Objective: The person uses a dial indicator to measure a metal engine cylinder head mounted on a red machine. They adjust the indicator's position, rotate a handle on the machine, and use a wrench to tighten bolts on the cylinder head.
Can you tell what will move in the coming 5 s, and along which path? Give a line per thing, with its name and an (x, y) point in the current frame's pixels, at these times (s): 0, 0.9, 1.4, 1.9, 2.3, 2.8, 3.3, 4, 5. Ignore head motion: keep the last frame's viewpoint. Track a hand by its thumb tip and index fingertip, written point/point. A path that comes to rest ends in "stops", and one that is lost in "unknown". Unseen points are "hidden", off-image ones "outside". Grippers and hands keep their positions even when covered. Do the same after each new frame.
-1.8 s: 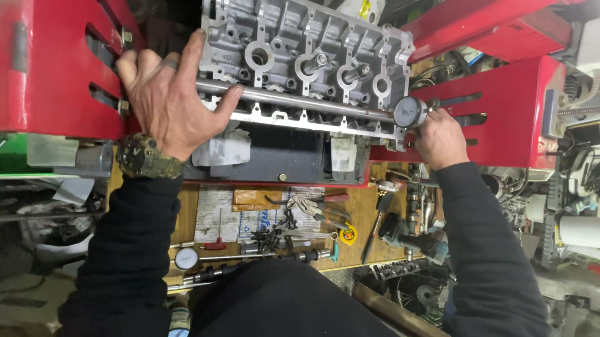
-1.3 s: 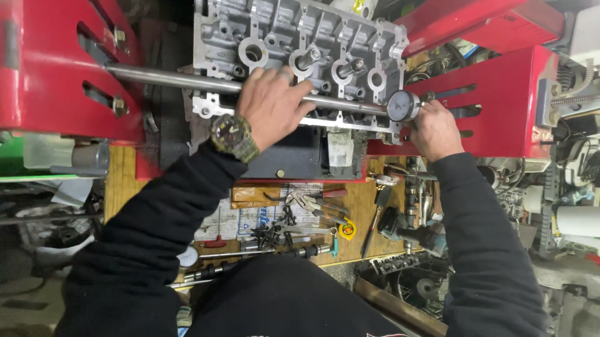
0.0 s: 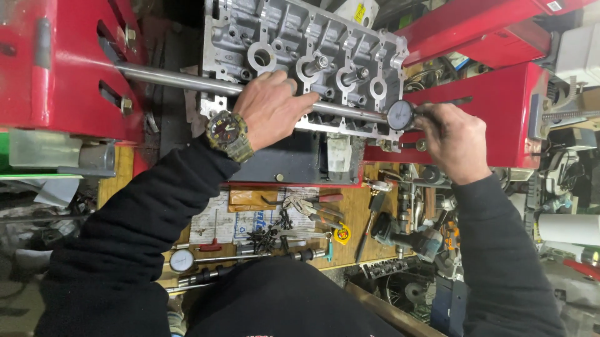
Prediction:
left hand: (310, 104)/(312, 91) (309, 101)/(295, 102) (307, 101)/(296, 98) (310, 101)/(296, 98) (310, 103)/(294, 98) (311, 104)/(297, 98) (309, 101)/(300, 98) (313, 107)/(300, 103) (313, 107)/(298, 106)
right hand: (419, 121)/(422, 109) (425, 117)/(427, 107) (426, 114)/(427, 102) (424, 118)/(426, 105) (424, 118)/(426, 104) (426, 118)/(430, 105) (425, 121)/(428, 107) (425, 124)/(429, 106) (423, 134)/(425, 131)

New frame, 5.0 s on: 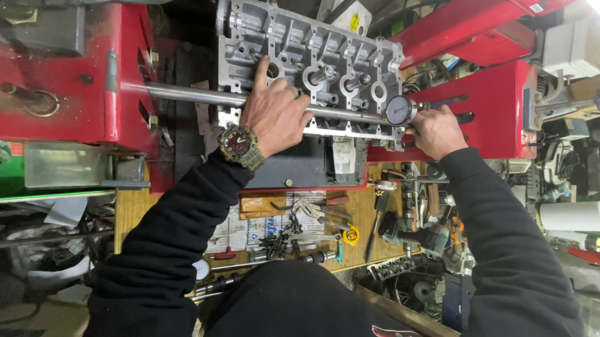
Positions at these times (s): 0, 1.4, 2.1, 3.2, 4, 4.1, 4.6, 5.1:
dial indicator with bar mount: (399, 110) (398, 109) (396, 112) (395, 110) (397, 109) (398, 111) (397, 120) (395, 129)
right hand: (417, 130)/(419, 126) (415, 129)/(411, 121) (436, 125)/(418, 111) (436, 125)/(413, 113) (409, 131)/(414, 124) (405, 131)/(415, 128) (416, 133)/(409, 114) (419, 134)/(408, 113)

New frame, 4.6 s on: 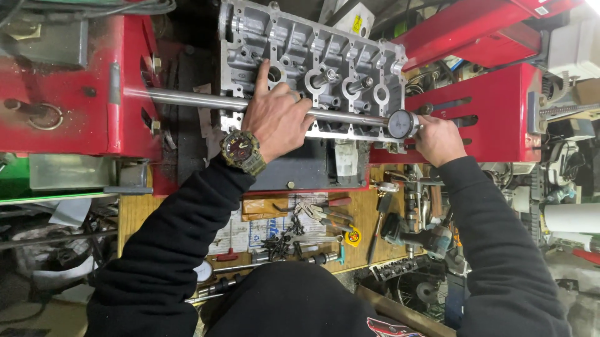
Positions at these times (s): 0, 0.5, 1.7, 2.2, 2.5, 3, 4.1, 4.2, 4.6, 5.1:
dial indicator with bar mount: (401, 124) (398, 133) (404, 115) (404, 104) (400, 101) (400, 101) (400, 101) (400, 101) (400, 101) (408, 110)
left hand: (312, 114)/(299, 114) (312, 115)/(301, 114) (314, 116)/(302, 107) (319, 114)/(305, 113) (318, 116)/(305, 109) (313, 109)/(302, 101) (313, 104)/(299, 105) (314, 105)/(300, 104) (317, 110)/(300, 113) (320, 112)/(303, 115)
right hand: (420, 136)/(413, 117) (423, 138)/(412, 117) (418, 132)/(420, 125) (421, 134)/(413, 118) (431, 103)/(433, 104) outside/(380, 15) (377, 3)/(390, 13) (396, 13)/(399, 14) (433, 113)/(432, 106) (421, 130)/(427, 125)

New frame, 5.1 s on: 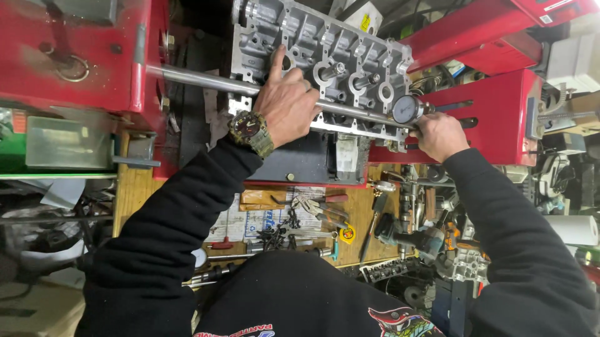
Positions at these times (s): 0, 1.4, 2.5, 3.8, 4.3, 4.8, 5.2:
dial indicator with bar mount: (407, 110) (409, 105) (406, 119) (398, 120) (399, 119) (398, 118) (394, 115)
long steel bar: (279, 95) (290, 88) (294, 97) (287, 104) (287, 103) (287, 102) (291, 101)
left hand: (321, 104)/(305, 106) (322, 100)/(307, 103) (320, 104)/(316, 96) (226, 96)/(224, 88) (232, 94)/(231, 92) (226, 92)/(224, 84) (212, 91)/(213, 84)
right hand: (418, 131)/(424, 126) (421, 128)/(424, 122) (426, 128)/(428, 103) (422, 124)/(423, 116) (420, 124)/(423, 117) (419, 122)/(423, 114) (417, 122)/(419, 111)

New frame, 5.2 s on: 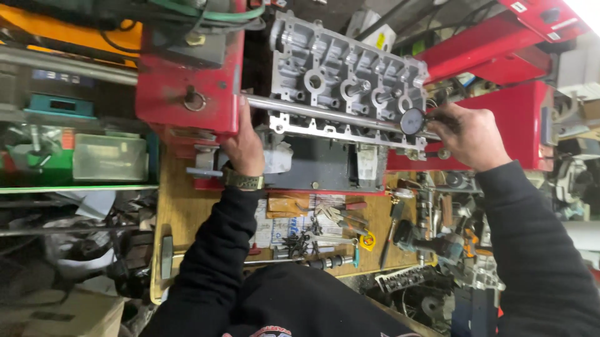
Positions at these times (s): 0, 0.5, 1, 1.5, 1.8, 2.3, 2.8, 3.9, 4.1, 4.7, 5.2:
dial indicator with bar mount: (412, 121) (405, 120) (395, 117) (382, 117) (385, 119) (390, 117) (390, 116) hidden hidden (375, 113) (375, 113)
long steel bar: (314, 112) (311, 115) (302, 113) (294, 112) (297, 113) (299, 110) (294, 106) hidden hidden (329, 113) (329, 113)
teal T-handle hex key: (356, 255) (356, 255) (356, 255) (356, 255) (356, 255) (356, 255) (356, 255) (356, 255) (353, 264) (359, 257) (476, 221)
left hand: (244, 106)/(243, 100) (248, 106)/(239, 95) (260, 110)/(262, 110) (260, 105)/(257, 97) (268, 103)/(263, 95) (240, 103)/(248, 104) (255, 103)/(258, 102) (321, 269)/(317, 261) (336, 295)/(333, 283) (391, 282)/(388, 273) (464, 228)/(458, 219)
right hand: (434, 127)/(435, 117) (423, 126)/(428, 116) (416, 124)/(420, 113) (406, 122)/(406, 114) (410, 125)/(413, 117) (423, 124)/(424, 114) (425, 124)/(426, 115) (342, 282)/(347, 283) (351, 285)/(351, 277) (366, 266)/(372, 261) (500, 234)/(507, 227)

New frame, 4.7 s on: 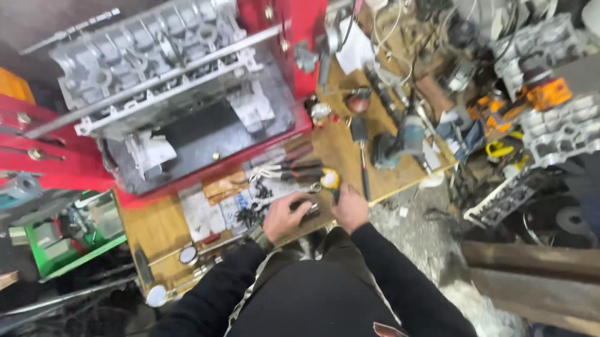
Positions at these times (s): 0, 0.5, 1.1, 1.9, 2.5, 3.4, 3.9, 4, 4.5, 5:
teal T-handle hex key: (337, 194) (394, 83) (356, 68) (329, 82) (323, 81) (326, 68) (355, 106) (359, 115) (363, 121) (361, 128)
round metal pulley: hidden (297, 29) (297, 29) (297, 29) (297, 29) (297, 29) (298, 35) (301, 37) (344, 17) (367, 7)
left hand: (309, 205)/(311, 197) (350, 102)/(350, 95) (303, 33)/(305, 43) (311, 42)/(306, 43) (321, 54)/(325, 52) (332, 49)/(336, 45) (353, 74)/(357, 72) (357, 81)/(363, 79) (366, 90)/(369, 89) (363, 98)/(368, 98)
right hand: (334, 200)/(343, 191) (402, 79)/(412, 62) (372, 53)/(373, 52) (350, 66)/(348, 69) (347, 64)/(342, 76) (355, 90)/(346, 56) (320, 37)/outside (323, 38)/outside (359, 19)/outside (378, 11)/outside

